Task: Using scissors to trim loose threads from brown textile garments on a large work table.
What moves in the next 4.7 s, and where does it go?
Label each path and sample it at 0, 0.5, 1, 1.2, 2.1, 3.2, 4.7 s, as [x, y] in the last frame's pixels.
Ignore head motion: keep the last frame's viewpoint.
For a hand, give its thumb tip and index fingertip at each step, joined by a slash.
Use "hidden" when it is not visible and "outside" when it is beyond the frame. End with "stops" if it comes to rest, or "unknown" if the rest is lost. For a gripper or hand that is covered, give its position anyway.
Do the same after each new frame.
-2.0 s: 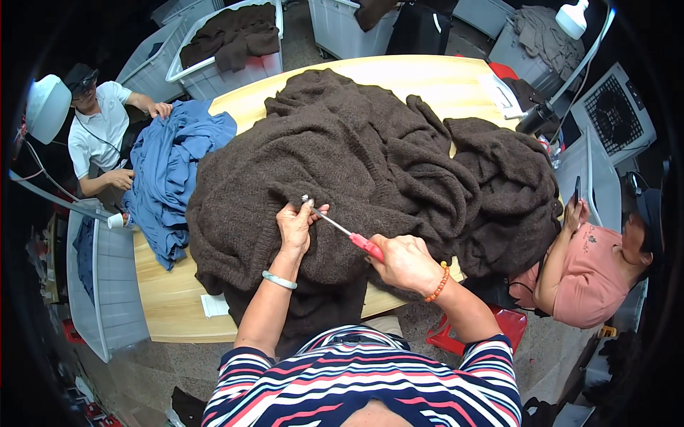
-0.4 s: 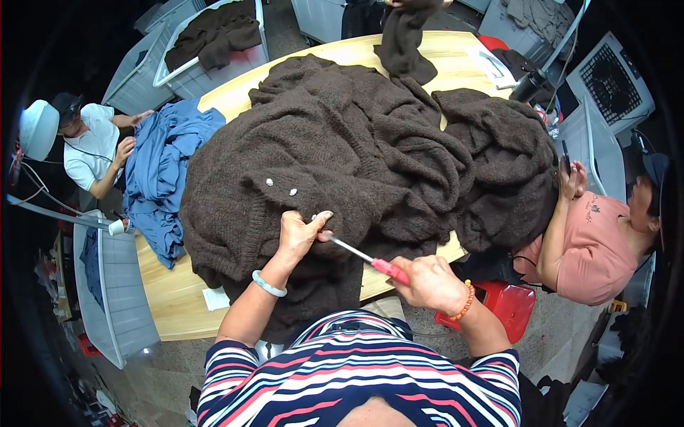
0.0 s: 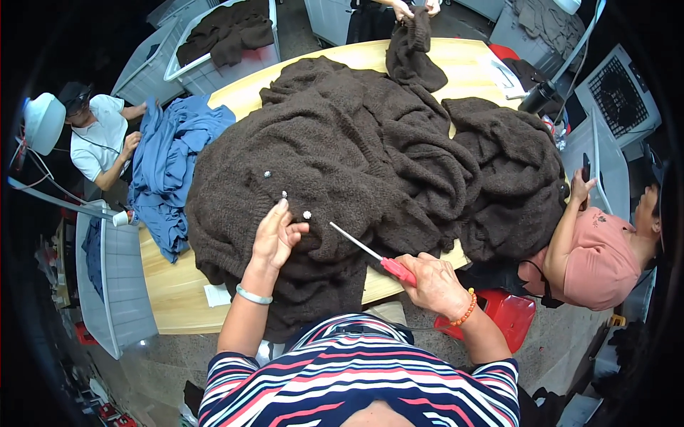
red-handled air blow gun: [387, 264] [377, 268] [362, 245] [348, 239] [361, 255] hidden [469, 210]
brown knit cardigan: [294, 176] [294, 178] [297, 174] [296, 180] [302, 184] [357, 199] [483, 157]
left hand: [284, 203]/[295, 203] [306, 216]/[302, 221] [284, 193]/[286, 195] [282, 200]/[286, 201] [251, 254]/[242, 235] [389, 281]/[425, 268] [367, 177]/[380, 166]
right hand: [403, 278]/[399, 264] [398, 282]/[397, 272] [381, 262]/[385, 254] [367, 258]/[374, 251] [379, 269]/[379, 258] [429, 208]/[425, 185] [466, 226]/[471, 221]

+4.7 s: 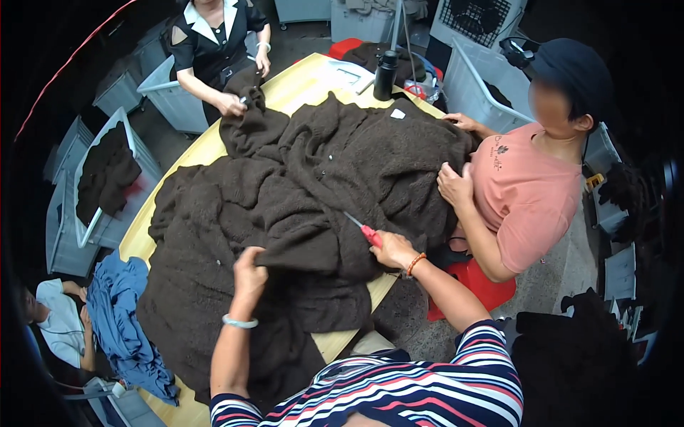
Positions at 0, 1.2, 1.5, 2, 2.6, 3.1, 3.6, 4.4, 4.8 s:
red-handled air blow gun: [368, 232] [319, 269] [292, 306] [269, 353] [268, 365] [216, 369] [262, 371] [248, 377] [270, 375]
brown knit cardigan: [246, 235] [190, 311] [191, 321] [198, 329] [198, 334] [193, 315] [198, 331] [194, 344] [192, 347]
left hand: [259, 267]/[263, 251] [227, 322]/[209, 291] [256, 395]/[243, 384] [224, 350]/[218, 345] [232, 368]/[224, 366] [198, 364]/[197, 361] [211, 375]/[207, 368] [208, 378]/[213, 379] [225, 376]/[229, 378]
right hand: [372, 249]/[376, 239] [328, 281]/[321, 272] [309, 311]/[292, 302] [288, 357]/[278, 348] [285, 365]/[270, 358] [242, 368]/[234, 357] [280, 372]/[264, 364] [266, 376]/[249, 370] [288, 374]/[277, 365]

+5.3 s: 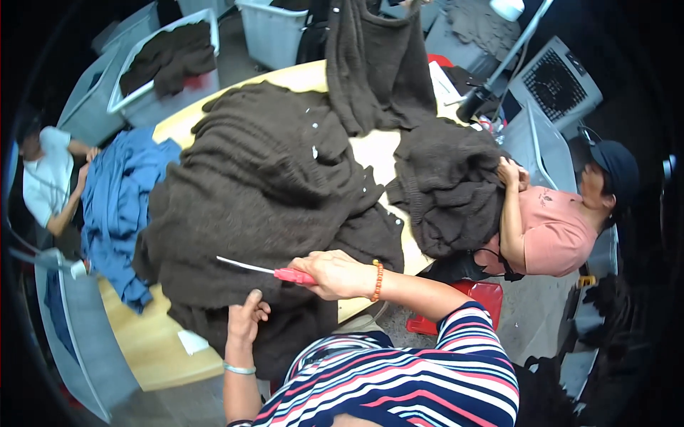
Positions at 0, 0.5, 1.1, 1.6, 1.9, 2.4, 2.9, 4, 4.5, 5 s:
red-handled air blow gun: [281, 274] [315, 123] [360, 196] [343, 205] [341, 202] [334, 243] [326, 242] [343, 246] [341, 261] [368, 266]
brown knit cardigan: [240, 224] [219, 213] [244, 204] [274, 226] [240, 227] [248, 227] [238, 226] [213, 233] [221, 224] [243, 226]
left hand: [258, 290]/[259, 287] [75, 352]/[73, 333] [287, 242]/[275, 234] [225, 309]/[217, 258] [251, 216]/[239, 201] [252, 206]/[244, 199] [245, 215]/[243, 210] [266, 236]/[267, 235] [260, 224]/[263, 219] [297, 246]/[298, 247]
right hand: [310, 284]/[299, 272] [322, 150]/[320, 133] [363, 213]/[357, 194] [348, 226]/[339, 207] [348, 222]/[341, 203] [354, 255]/[350, 240] [345, 257]/[340, 241] [352, 261]/[345, 246] [356, 277]/[350, 261] [382, 281]/[380, 269]

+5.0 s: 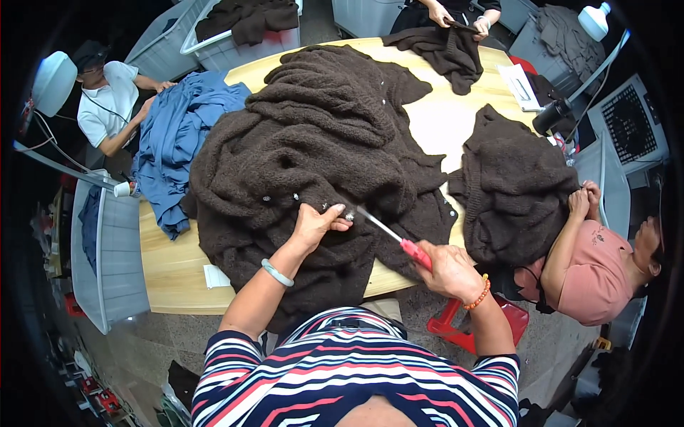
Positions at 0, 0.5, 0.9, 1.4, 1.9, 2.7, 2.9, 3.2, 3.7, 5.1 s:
red-handled air blow gun: [407, 246] [413, 248] [383, 260] [372, 256] hidden hidden hidden [468, 159] [449, 183] [395, 203]
brown knit cardigan: [294, 176] [296, 176] [292, 180] [300, 181] [278, 236] [530, 104] [492, 106] [469, 105] stops
brown knit cardigan: hidden hidden hidden hidden [336, 94] [336, 94] [336, 94] [342, 98] [303, 165] [292, 182]
left hand: [342, 208]/[343, 209] [340, 217]/[343, 218] [290, 207]/[293, 202] [250, 223]/[244, 221] [156, 345]/[159, 348] [471, 137]/[476, 110] [392, 158]/[399, 108] [319, 150]/[334, 138] [269, 313]/[269, 280] [306, 109]/[305, 110]
right hand: [417, 264]/[418, 252] [424, 268]/[425, 256] [401, 276]/[398, 263] [393, 271]/[387, 255] [366, 286]/[365, 276] [552, 121]/[559, 104] [505, 134]/[510, 128] [470, 176]/[473, 170] [450, 201]/[452, 191] [398, 224]/[398, 203]

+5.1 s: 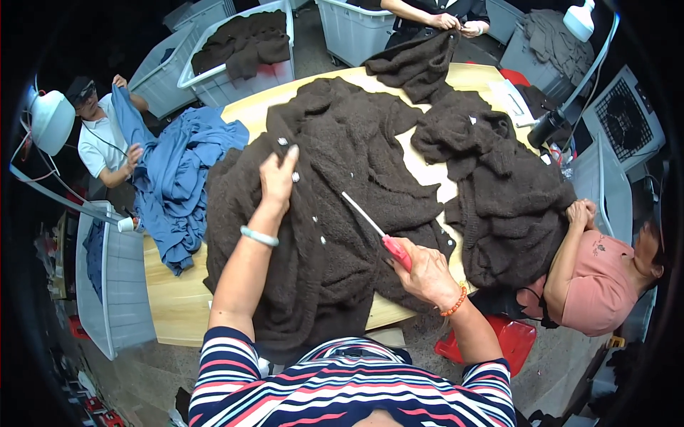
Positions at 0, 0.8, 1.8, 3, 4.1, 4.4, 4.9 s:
red-handled air blow gun: [389, 241] [387, 253] [396, 285] [376, 245] [218, 232] [308, 98] [430, 209]
brown knit cardigan: [289, 224] [291, 217] [269, 223] [290, 234] [261, 247] [267, 225] [296, 216]
left hand: [299, 152]/[299, 152] [321, 236]/[330, 216] [342, 255]/[339, 255] [307, 181]/[304, 178] [288, 334]/[286, 327] [330, 301]/[329, 291] [356, 278]/[358, 275]
right hand: [393, 262]/[392, 241] [392, 270]/[394, 259] [399, 300]/[401, 293] [382, 266]/[390, 256] [233, 234]/[234, 226] [327, 115]/[326, 103] [427, 230]/[431, 215]

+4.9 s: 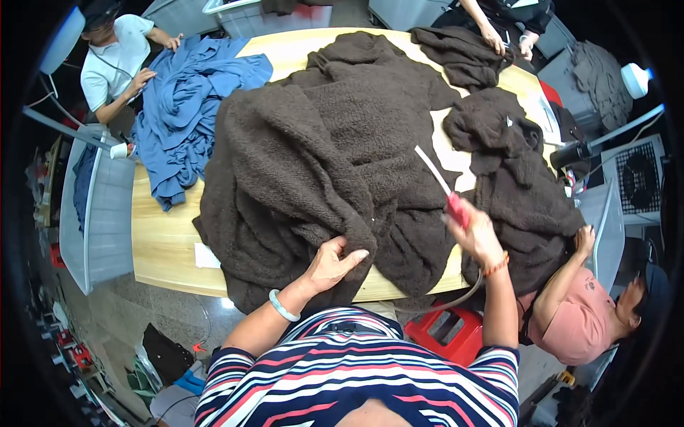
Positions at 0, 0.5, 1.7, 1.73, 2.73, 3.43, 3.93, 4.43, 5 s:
red-handled air blow gun: [453, 200] [394, 298] [385, 269] [383, 267] [386, 274] [396, 302] [394, 305] [409, 296] [395, 303]
left hand: [364, 251]/[365, 248] [350, 241]/[353, 232] [289, 193]/[294, 188] [291, 190]/[296, 187] [320, 228]/[323, 231] [325, 246]/[326, 235] [318, 251]/[316, 243] [321, 222]/[317, 204] [329, 231]/[324, 216]
right hand: [445, 220]/[452, 205] [403, 313]/[411, 302] [390, 287]/[394, 272] [388, 285]/[394, 271] [395, 295]/[403, 282] [407, 319]/[414, 309] [407, 321]/[416, 313] [415, 313]/[422, 301] [410, 319]/[417, 309]

